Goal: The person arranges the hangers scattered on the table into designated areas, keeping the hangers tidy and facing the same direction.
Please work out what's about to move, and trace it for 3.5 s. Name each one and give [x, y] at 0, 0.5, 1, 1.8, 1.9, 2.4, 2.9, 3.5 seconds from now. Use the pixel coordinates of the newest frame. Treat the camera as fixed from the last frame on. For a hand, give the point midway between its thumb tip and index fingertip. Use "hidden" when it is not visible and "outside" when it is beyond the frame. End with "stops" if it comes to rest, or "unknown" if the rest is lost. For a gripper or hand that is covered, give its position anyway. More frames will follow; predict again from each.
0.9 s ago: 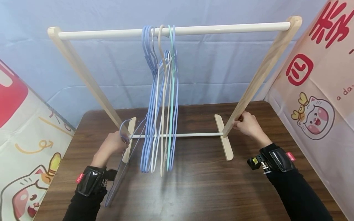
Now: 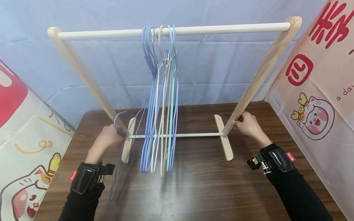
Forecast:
blue plastic hanger: [126, 140] [124, 131] [123, 120] [122, 109] [122, 106] [124, 101] [127, 96] [131, 93]
left hand: [129, 137] [127, 129] [128, 120] [128, 105] [128, 103] [130, 95] [133, 88] [139, 81]

